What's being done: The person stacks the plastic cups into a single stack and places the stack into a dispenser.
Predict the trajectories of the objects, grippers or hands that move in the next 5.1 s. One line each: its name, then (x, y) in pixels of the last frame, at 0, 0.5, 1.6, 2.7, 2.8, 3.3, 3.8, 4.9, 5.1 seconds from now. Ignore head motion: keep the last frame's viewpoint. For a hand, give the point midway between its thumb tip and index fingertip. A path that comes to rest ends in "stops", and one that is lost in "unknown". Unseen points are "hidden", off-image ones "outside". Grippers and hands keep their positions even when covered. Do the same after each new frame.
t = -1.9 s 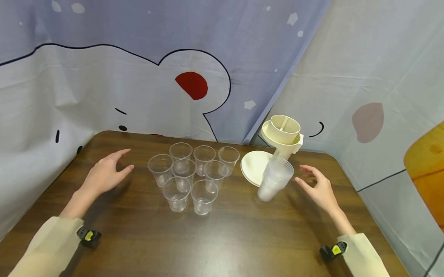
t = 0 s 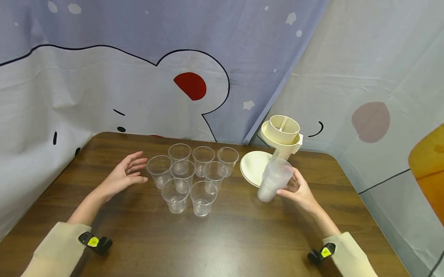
clear plastic cup: (161, 172) (161, 172) (161, 172) (160, 170) (160, 171) (157, 169) (153, 163) (158, 150) (160, 150)
left hand: (147, 164) (151, 164) (159, 167) (161, 168) (160, 167) (157, 165) (153, 157) (158, 144) (160, 143)

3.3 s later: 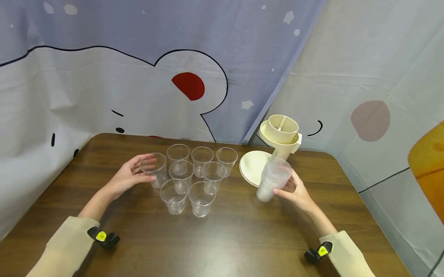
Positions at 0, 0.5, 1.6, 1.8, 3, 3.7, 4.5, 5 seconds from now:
clear plastic cup: (155, 169) (152, 163) (156, 151) (158, 151) (175, 147) (188, 147) (208, 150) (219, 152)
left hand: (156, 165) (152, 158) (157, 145) (159, 143) (174, 141) (187, 140) (207, 144) (218, 146)

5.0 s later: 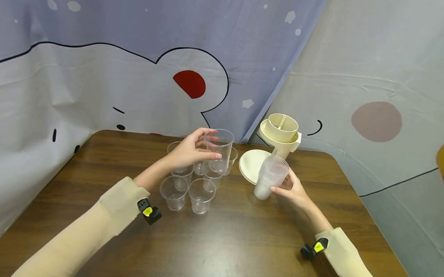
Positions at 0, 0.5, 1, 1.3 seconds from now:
clear plastic cup: (219, 149) (228, 151) (236, 152) (242, 151)
left hand: (218, 143) (227, 145) (236, 146) (241, 145)

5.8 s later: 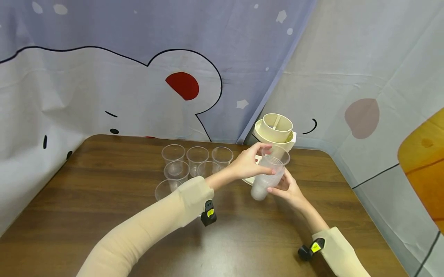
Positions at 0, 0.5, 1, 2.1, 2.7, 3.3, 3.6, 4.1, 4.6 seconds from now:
left hand: (272, 158) (270, 161) (271, 162) (269, 164) (265, 165) (260, 162) (257, 159) (249, 154) (236, 155)

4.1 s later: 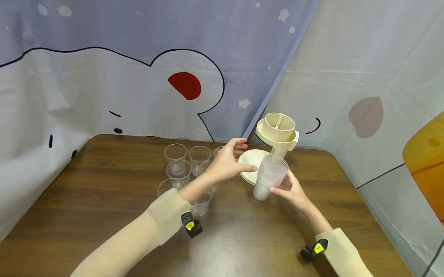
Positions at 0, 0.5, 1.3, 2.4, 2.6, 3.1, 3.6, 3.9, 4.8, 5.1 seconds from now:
left hand: (251, 153) (238, 154) (200, 151) (166, 179) (166, 185) (171, 194) (173, 195) (171, 195) (173, 186) (176, 181)

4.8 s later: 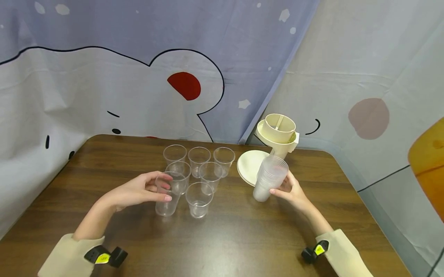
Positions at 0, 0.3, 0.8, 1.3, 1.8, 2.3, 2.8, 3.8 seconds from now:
clear plastic cup: (169, 194) (171, 190) (176, 182) (190, 176) (204, 170) (219, 166) (226, 162) (239, 154)
left hand: (171, 188) (175, 183) (179, 174) (193, 168) (206, 162) (221, 157) (227, 155) (238, 147)

